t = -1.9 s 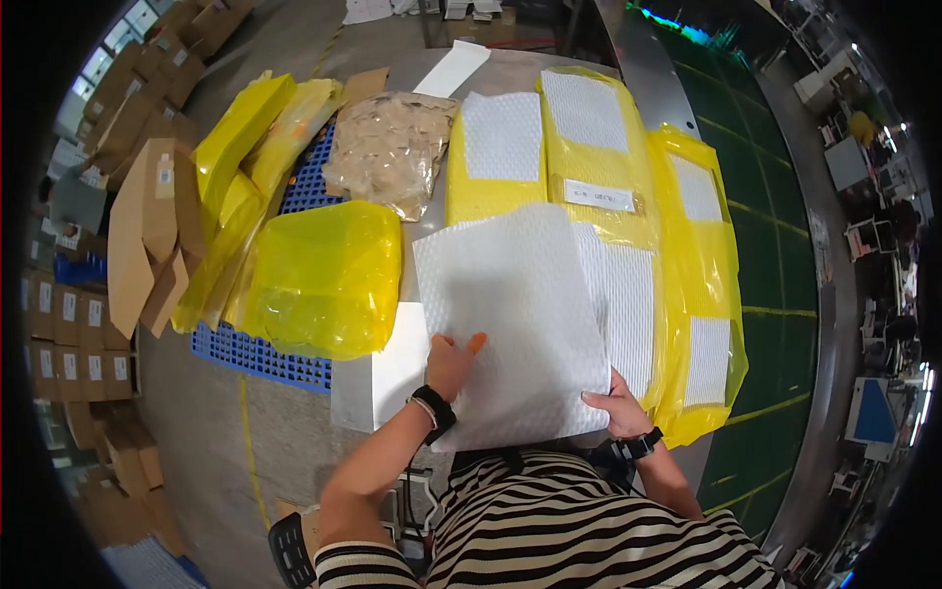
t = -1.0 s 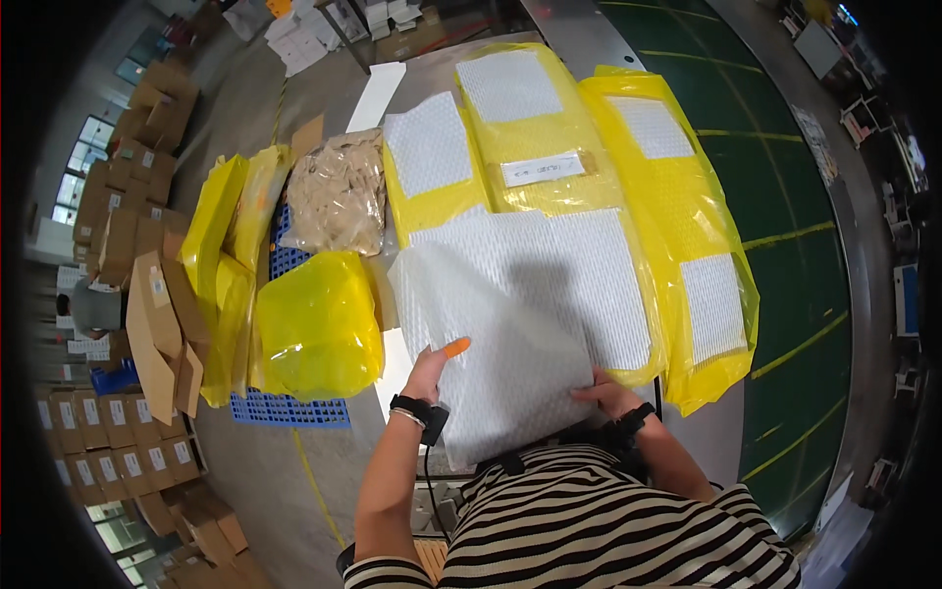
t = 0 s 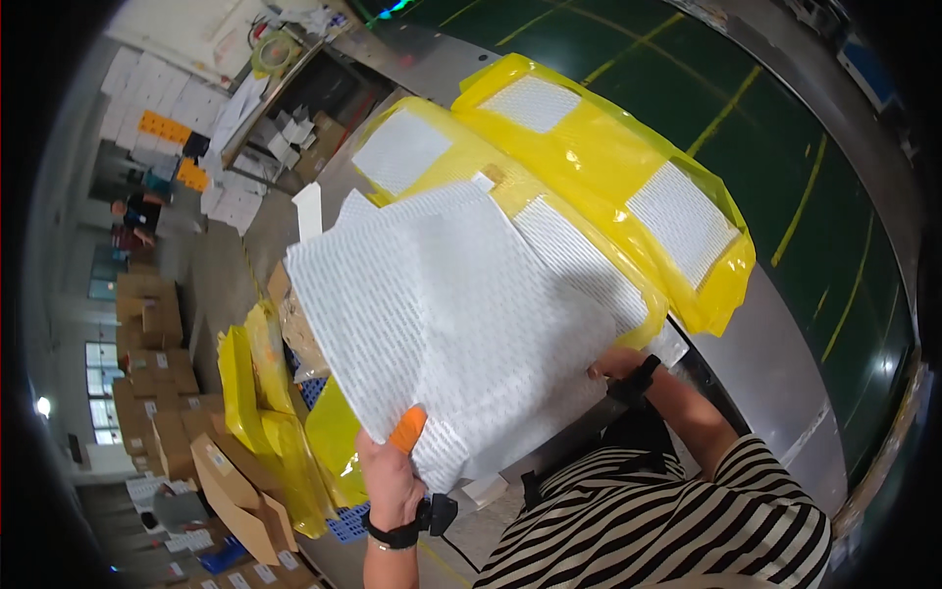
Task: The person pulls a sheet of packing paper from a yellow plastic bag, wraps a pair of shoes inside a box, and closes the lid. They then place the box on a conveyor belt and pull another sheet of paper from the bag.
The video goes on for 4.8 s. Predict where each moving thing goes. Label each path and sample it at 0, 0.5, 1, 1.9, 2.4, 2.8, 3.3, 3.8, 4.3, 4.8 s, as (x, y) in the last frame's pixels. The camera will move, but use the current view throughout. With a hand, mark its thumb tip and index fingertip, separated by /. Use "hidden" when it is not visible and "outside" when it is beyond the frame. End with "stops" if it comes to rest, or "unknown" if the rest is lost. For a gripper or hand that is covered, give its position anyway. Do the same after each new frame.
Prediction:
white embossed packing paper sheets: (449, 324) (314, 256) (712, 254) (568, 261) (598, 298) (589, 298) (581, 280) (581, 280) (566, 275) (571, 269)
yellow plastic bag with handwritten label: (478, 165) (478, 165) (478, 165) (478, 165) (478, 165) (478, 165) (415, 204) (402, 208) (421, 214) (438, 197)
left hand: (416, 415)/(395, 380) (136, 550)/(136, 463) unknown
right hand: (583, 375)/(563, 353) (532, 390)/(506, 333) (765, 359)/(746, 292) (783, 358)/(760, 337) (724, 240)/(718, 225) (521, 210)/(498, 206) (498, 202)/(492, 194) (468, 242)/(469, 242) (492, 188)/(474, 188) (518, 176)/(495, 177)

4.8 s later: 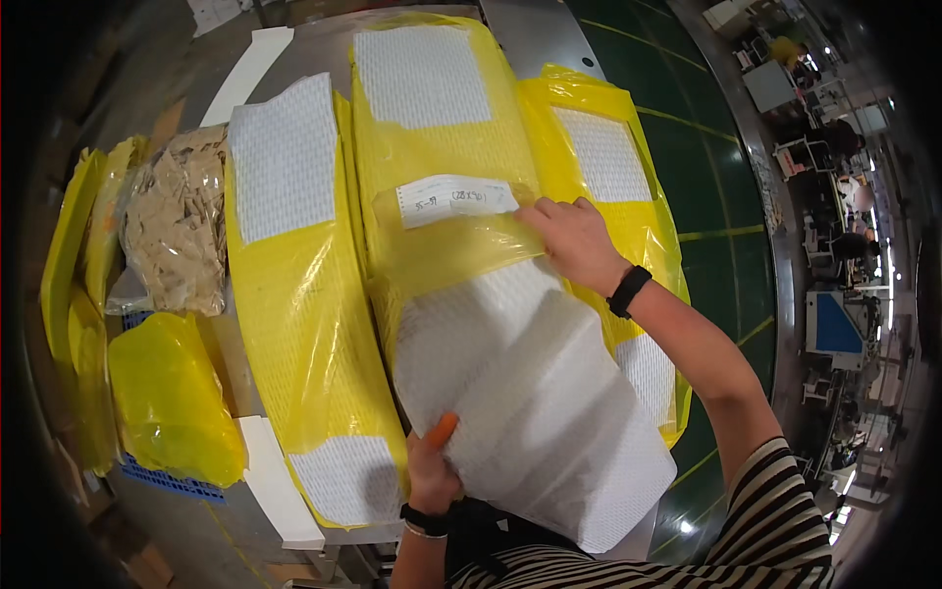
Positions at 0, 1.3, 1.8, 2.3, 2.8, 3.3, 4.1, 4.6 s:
white embossed packing paper sheets: (530, 398) (534, 399) (531, 399) (529, 385) (531, 381) (506, 398) (505, 403) (506, 387)
left hand: (456, 418)/(452, 393) (449, 342)/(450, 328) (427, 315)/(427, 296) (429, 310)/(428, 295) (420, 312)/(421, 298) (415, 314)/(413, 299) (427, 376)/(419, 381) (406, 321)/(393, 322)
right hand: (547, 242)/(523, 223) (484, 268)/(485, 264) (477, 269)/(470, 266) (609, 362)/(614, 320) (605, 418)/(611, 397) (599, 444)/(590, 436) (591, 457)/(575, 451) (591, 414)/(572, 416)

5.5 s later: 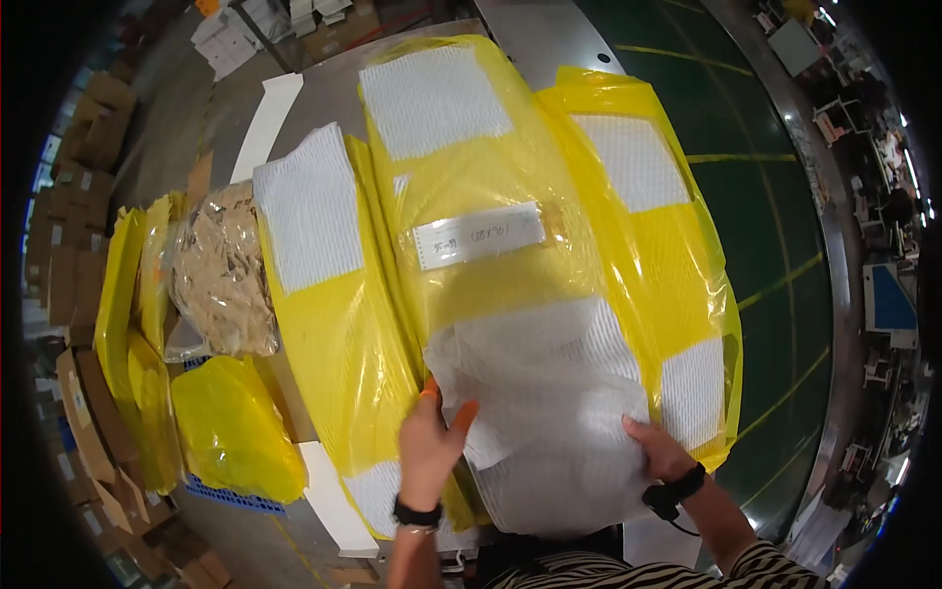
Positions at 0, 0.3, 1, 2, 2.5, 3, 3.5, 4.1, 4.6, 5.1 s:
white embossed packing paper sheets: (545, 405) (542, 400) (532, 380) (528, 377) (523, 361) (521, 347) (521, 350) (524, 381) (534, 387) (547, 399)
left hand: (454, 398)/(433, 376) (424, 167)/(407, 156) (490, 145)/(462, 131) (486, 133)/(480, 121) (447, 64)/(443, 48) (449, 40)/(442, 30) (432, 74)/(418, 54) (455, 101)/(430, 73) (505, 319)/(505, 262) (485, 400)/(476, 361)
right hand: (627, 418)/(606, 420) (623, 423)/(612, 416) (624, 428)/(623, 421) (624, 435)/(625, 416) (620, 444)/(623, 424) (615, 448)/(622, 427) (622, 445)/(625, 423) (619, 434)/(621, 413) (618, 417)/(613, 402) (612, 433)/(621, 393)

